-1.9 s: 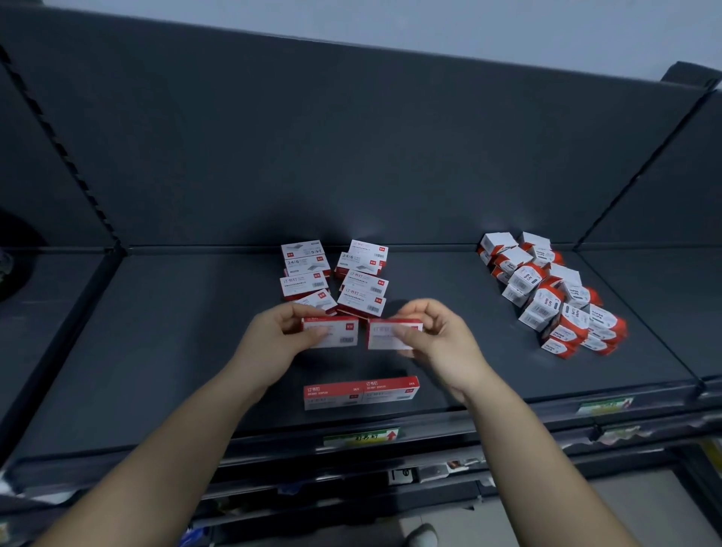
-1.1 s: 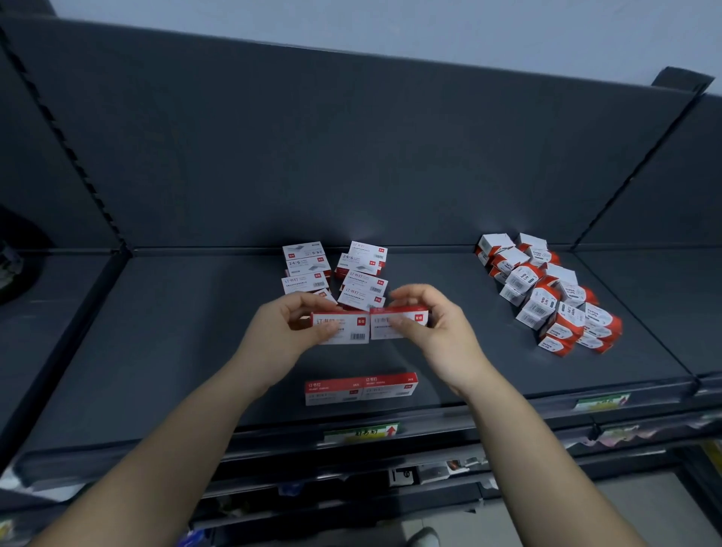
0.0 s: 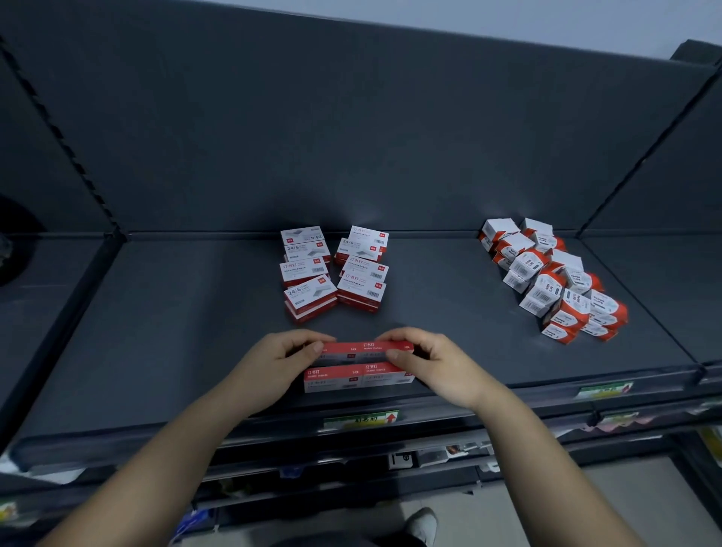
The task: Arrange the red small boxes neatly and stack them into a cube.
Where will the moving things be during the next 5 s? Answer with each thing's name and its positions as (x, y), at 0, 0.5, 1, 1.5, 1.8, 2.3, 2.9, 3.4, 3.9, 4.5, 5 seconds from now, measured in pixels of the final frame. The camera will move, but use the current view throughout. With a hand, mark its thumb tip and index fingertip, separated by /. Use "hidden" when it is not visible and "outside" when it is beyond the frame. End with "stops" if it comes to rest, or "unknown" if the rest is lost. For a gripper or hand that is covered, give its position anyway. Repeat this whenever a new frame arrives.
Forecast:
small red and white staple box: (310, 292) (310, 292) (310, 292) (310, 292) (310, 290) (307, 281) (324, 279) (324, 280) (324, 295) (338, 340) (337, 347)
small red and white staple box: (361, 289) (361, 289) (361, 289) (361, 289) (362, 286) (378, 287) (379, 275) (385, 283) (382, 290) (384, 337) (385, 345)
left hand: (320, 344)/(337, 341) (339, 389)/(340, 351) (285, 309)/(312, 293) (306, 308)/(321, 297) (306, 310)/(288, 288) (301, 304)/(294, 272) (307, 275)/(310, 264) (319, 294)/(308, 266) (320, 300)/(310, 282) (332, 329)/(349, 328) (350, 389)/(352, 339)
right hand: (387, 350)/(375, 343) (378, 381)/(375, 350) (408, 305)/(385, 296) (401, 302)/(385, 295) (379, 294)/(387, 286) (383, 303)/(386, 283) (386, 294)/(383, 265) (392, 299)/(389, 266) (387, 300)/(383, 275) (382, 332)/(369, 327) (369, 383)/(361, 334)

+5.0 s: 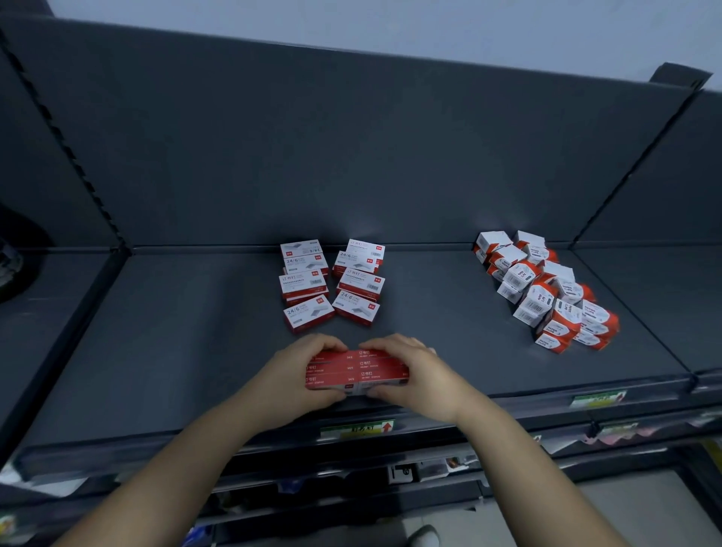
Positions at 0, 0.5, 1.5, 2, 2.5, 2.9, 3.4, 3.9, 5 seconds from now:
small red and white staple box: (308, 312) (308, 312) (323, 287) (343, 280) (329, 283) (330, 293) (327, 333) (332, 339) (330, 346)
small red and white staple box: (355, 307) (355, 307) (378, 290) (386, 280) (390, 283) (388, 293) (375, 333) (374, 337) (380, 342)
left hand: (347, 398)/(349, 349) (301, 316)/(296, 309) (312, 302)/(311, 270) (326, 273)/(334, 270) (329, 291)/(320, 264) (330, 299)/(323, 272) (327, 332)/(331, 315) (346, 399)/(344, 324) (303, 300)/(287, 272)
right hand: (365, 392)/(358, 344) (377, 323)/(379, 315) (391, 290)/(397, 284) (407, 276)/(397, 269) (392, 293)/(400, 266) (387, 303)/(394, 280) (367, 332)/(367, 324) (363, 396)/(355, 328) (361, 292)/(371, 279)

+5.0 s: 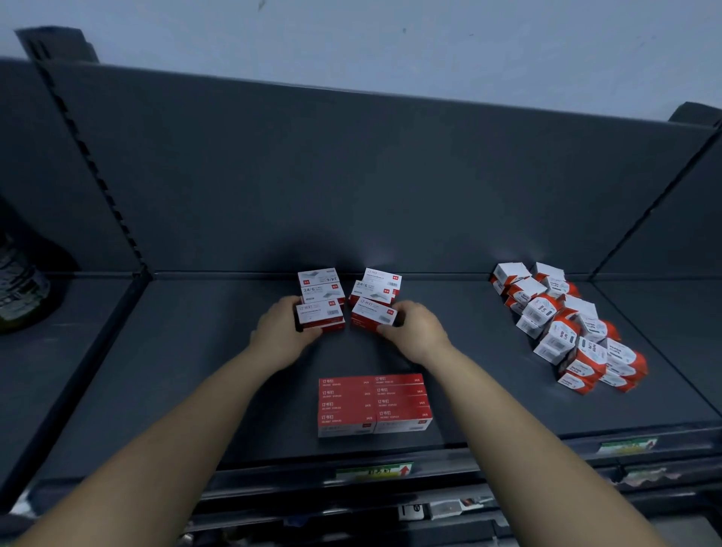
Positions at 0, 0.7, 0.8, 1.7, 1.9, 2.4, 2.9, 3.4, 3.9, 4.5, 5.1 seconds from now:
small red and white staple box: (319, 311) (336, 308) (334, 304) (346, 336) (347, 358) (347, 365) stops
small red and white staple box: (375, 312) (392, 308) (400, 306) (398, 344) (396, 361) (395, 365) stops
small red and white staple box: (324, 324) (324, 324) (324, 324) (324, 324) (324, 324) (324, 324) (324, 324) (322, 320) (325, 321) (346, 299) (346, 299)
small red and white staple box: (369, 324) (369, 324) (369, 324) (369, 324) (369, 324) (369, 324) (369, 324) (374, 318) (380, 319) (391, 295) (402, 299)
left hand: (319, 331)/(304, 301) (325, 330)/(323, 292) (324, 327)/(320, 288) (334, 342)/(334, 320) (337, 358)/(332, 349) (352, 380)/(351, 352) (350, 382)/(349, 367) (322, 332)/(303, 311) (319, 334)/(310, 317) (332, 310)/(329, 284) (336, 306)/(339, 284)
right hand: (378, 324)/(388, 310) (403, 327)/(405, 295) (411, 324)/(413, 292) (400, 344)/(395, 331) (395, 359)/(393, 353) (383, 390)/(383, 353) (384, 392)/(383, 364) (385, 326)/(395, 315) (390, 325)/(396, 316) (407, 305)/(408, 282) (418, 308)/(416, 281)

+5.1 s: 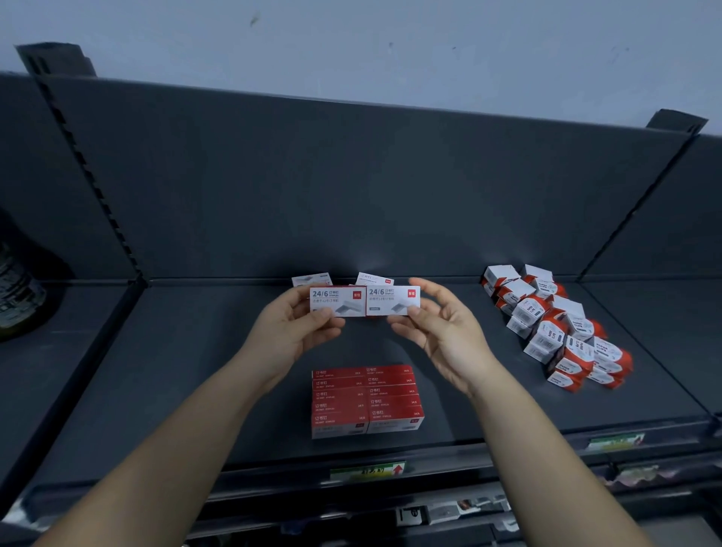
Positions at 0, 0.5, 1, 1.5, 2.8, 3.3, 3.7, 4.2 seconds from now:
small red and white staple box: (337, 301) (340, 313) (338, 313) (335, 347) (339, 364) stops
small red and white staple box: (393, 300) (396, 310) (395, 310) (384, 345) (388, 362) stops
left hand: (328, 309)/(331, 288) (338, 319)/(332, 300) (338, 318)/(326, 295) (340, 347)/(337, 335) (343, 367)/(346, 359) (317, 321)/(314, 312) (314, 314)/(300, 283) (318, 325)/(312, 300)
right hand: (408, 309)/(406, 284) (397, 320)/(397, 297) (392, 325)/(398, 291) (375, 348)/(377, 327) (379, 370)/(379, 355) (402, 325)/(401, 316) (370, 306)/(379, 282) (377, 321)/(379, 297)

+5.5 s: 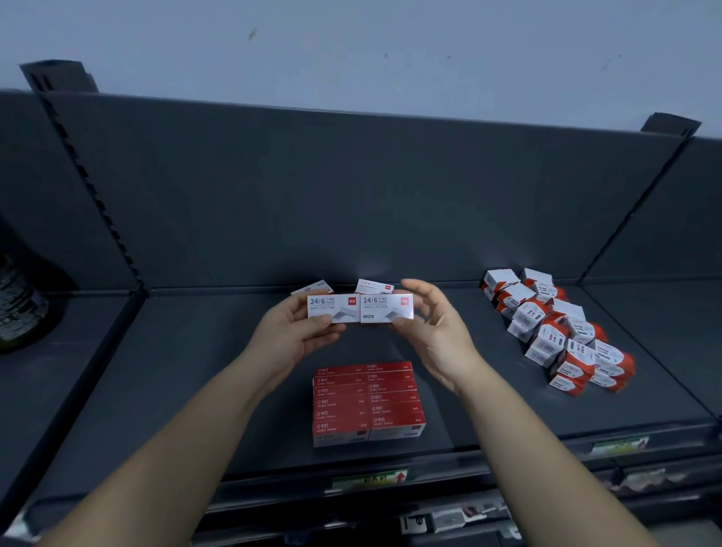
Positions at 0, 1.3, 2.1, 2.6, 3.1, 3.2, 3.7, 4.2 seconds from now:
small red and white staple box: (334, 308) (339, 316) (334, 315) (338, 339) (339, 351) (339, 353) (341, 360) (340, 360)
small red and white staple box: (387, 308) (395, 318) (387, 319) (385, 339) (383, 350) (383, 352) (385, 357) (387, 356)
left hand: (330, 318)/(332, 295) (338, 333)/(334, 302) (334, 327)/(331, 298) (340, 337)/(337, 327) (325, 341)/(341, 341) (325, 343)/(341, 343) (326, 355)/(340, 356) (312, 338)/(323, 330)
right hand: (392, 323)/(397, 290) (396, 335)/(400, 298) (382, 325)/(381, 303) (378, 341)/(379, 323) (399, 341)/(385, 339) (401, 344)/(387, 345) (402, 352)/(387, 356) (403, 338)/(390, 338)

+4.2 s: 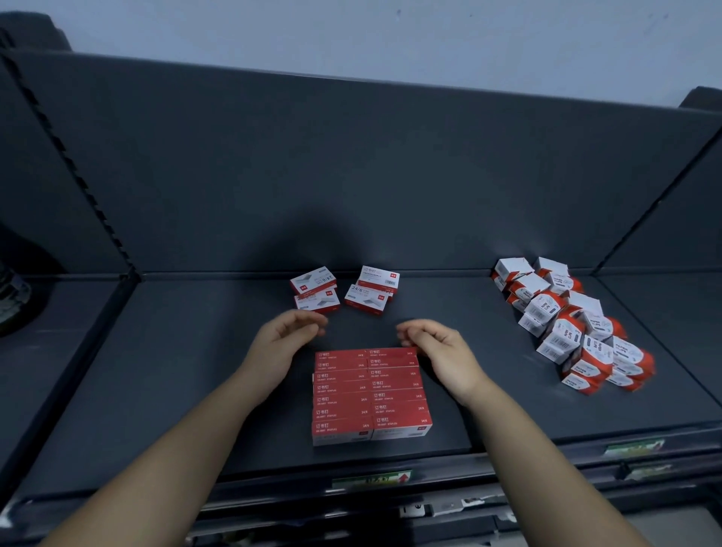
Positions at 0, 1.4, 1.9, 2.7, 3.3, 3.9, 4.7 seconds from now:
small red and white staple box: (317, 301) (321, 296) (339, 273) (332, 293) (331, 284) (343, 290) (337, 310)
small red and white staple box: (367, 299) (371, 304) (396, 270) (383, 295) (398, 291) (399, 289) (396, 309)
left hand: (313, 330)/(324, 321) (314, 312)/(311, 288) (332, 290)/(328, 260) (330, 292)/(337, 281) (338, 303)/(328, 262) (341, 306)/(338, 275) (336, 319)/(336, 293)
right hand: (409, 331)/(395, 331) (382, 316)/(380, 294) (408, 283)/(408, 256) (398, 295)/(388, 287) (403, 306)/(415, 266) (404, 303)/(410, 274) (398, 310)/(398, 291)

